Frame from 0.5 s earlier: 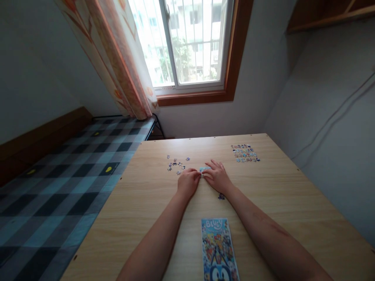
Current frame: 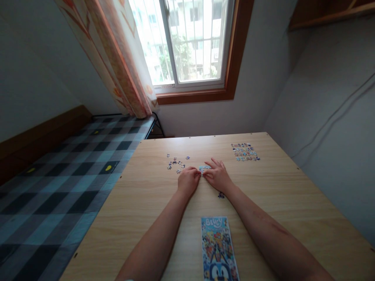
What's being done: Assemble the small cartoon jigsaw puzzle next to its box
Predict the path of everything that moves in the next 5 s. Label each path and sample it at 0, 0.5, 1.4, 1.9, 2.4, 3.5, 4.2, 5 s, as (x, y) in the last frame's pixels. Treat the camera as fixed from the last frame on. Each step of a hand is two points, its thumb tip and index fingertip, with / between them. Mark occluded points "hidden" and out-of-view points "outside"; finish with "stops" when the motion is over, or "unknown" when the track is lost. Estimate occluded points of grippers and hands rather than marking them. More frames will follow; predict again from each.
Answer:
small cartoon jigsaw piece: (169, 167) (169, 167) (169, 167) (169, 167) (169, 167) (170, 184) (200, 190) (201, 189)
left hand: (199, 174)/(202, 174) (197, 172)/(199, 171) (201, 172)/(201, 171) (194, 172)/(198, 175) (193, 176)/(197, 179) (167, 186)/(169, 185) (198, 183)/(197, 186) (197, 187)/(199, 188)

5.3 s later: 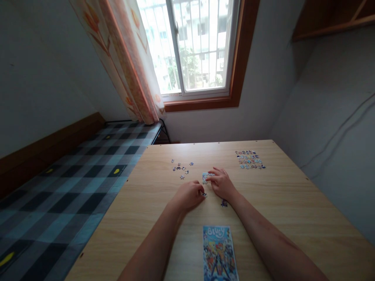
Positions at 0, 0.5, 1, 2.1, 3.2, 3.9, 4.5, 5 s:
small cartoon jigsaw piece: (204, 195) (205, 189) stops
left hand: (202, 197)/(204, 195) (201, 190)/(204, 189) (201, 184)/(204, 185) (204, 186)/(207, 183) (202, 181)/(203, 180) (202, 182)/(204, 182) (201, 185)/(203, 187) (173, 171)/(177, 169)
right hand: (212, 181)/(205, 182) (212, 183)/(205, 184) (212, 183)/(204, 184) (213, 182)/(205, 182) (213, 182)/(206, 181) (214, 180)/(208, 179) (214, 179)/(208, 178) (216, 175)/(211, 175)

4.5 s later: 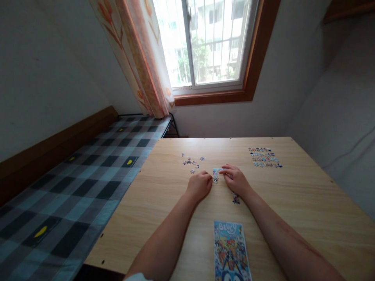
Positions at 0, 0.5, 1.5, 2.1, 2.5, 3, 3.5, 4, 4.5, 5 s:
small cartoon jigsaw piece: hidden hidden (187, 159) (204, 165) (210, 174) (214, 175) (215, 175) (216, 182) stops
left hand: (212, 179)/(213, 181) (183, 164)/(187, 163) (187, 158)/(187, 156) (204, 165)/(202, 162) (210, 174)/(208, 172) (213, 176)/(212, 173) (213, 178)/(213, 173) (211, 179)/(215, 180) stops
right hand: (225, 174)/(218, 173) (227, 170)/(222, 170) (226, 168)/(220, 167) (224, 171)/(218, 170) (218, 176)/(215, 175) (217, 177)/(215, 177) (219, 176)/(217, 177) (221, 184)/(219, 184) stops

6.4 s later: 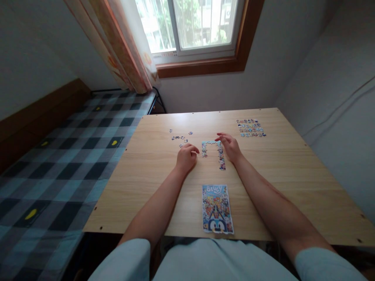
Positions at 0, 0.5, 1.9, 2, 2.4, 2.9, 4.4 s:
small cartoon jigsaw piece: (181, 146) (181, 146) (181, 146) (181, 146) (181, 146) (179, 146) (198, 147)
left hand: (192, 153)/(199, 154) (193, 154)/(199, 154) (189, 155)/(195, 154) (188, 154)/(194, 153) (170, 147)/(174, 144) (176, 146)/(179, 144) (199, 149)/(198, 146)
right hand: (220, 135)/(215, 140) (220, 136)/(215, 140) (216, 139)/(213, 143) (216, 139)/(213, 143) (217, 139)/(213, 143) (217, 139)/(214, 143) (207, 146)/(205, 146)

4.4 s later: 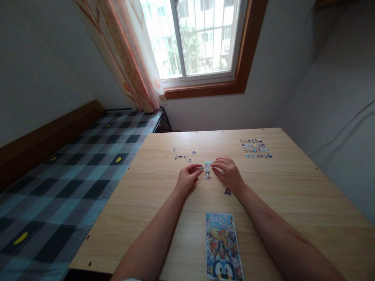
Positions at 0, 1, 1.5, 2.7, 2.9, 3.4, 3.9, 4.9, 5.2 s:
small cartoon jigsaw piece: (203, 169) (205, 174) (206, 177) (206, 180) (207, 180) (207, 181) stops
left hand: (204, 171)/(202, 167) (207, 175)/(207, 171) (201, 172)/(204, 170) (201, 176)/(207, 175) (201, 176)/(207, 175) (206, 178)/(207, 176) (201, 172)/(204, 170) (201, 169)/(203, 171) (200, 168)/(204, 170)
right hand: (212, 168)/(210, 168) (207, 175)/(206, 173) (209, 178)/(208, 176) (210, 182)/(209, 180) (210, 181)/(209, 180) (218, 171)/(211, 173) (222, 166)/(216, 168) (229, 164)/(224, 163) (228, 164)/(223, 163)

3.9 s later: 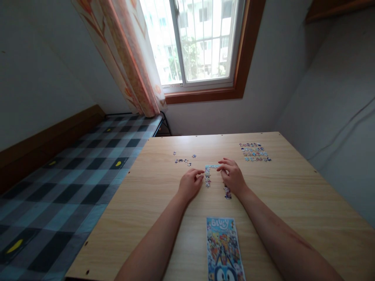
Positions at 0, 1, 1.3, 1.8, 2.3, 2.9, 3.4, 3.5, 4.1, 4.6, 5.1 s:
small bluish jigsaw piece: (175, 153) (175, 153) (175, 153) (175, 153) (175, 153) (175, 153) hidden hidden hidden (203, 197) (203, 196)
left hand: (202, 176)/(205, 173) (202, 173)/(204, 174) (200, 172)/(204, 173) (205, 178)/(205, 171) (181, 184)/(179, 172) (170, 158)/(168, 153) (169, 160)/(165, 155) (169, 163)/(164, 158) (179, 200)/(183, 197) (201, 194)/(201, 193) (196, 198)/(197, 201)
right hand: (223, 169)/(217, 172) (229, 168)/(224, 167) stops

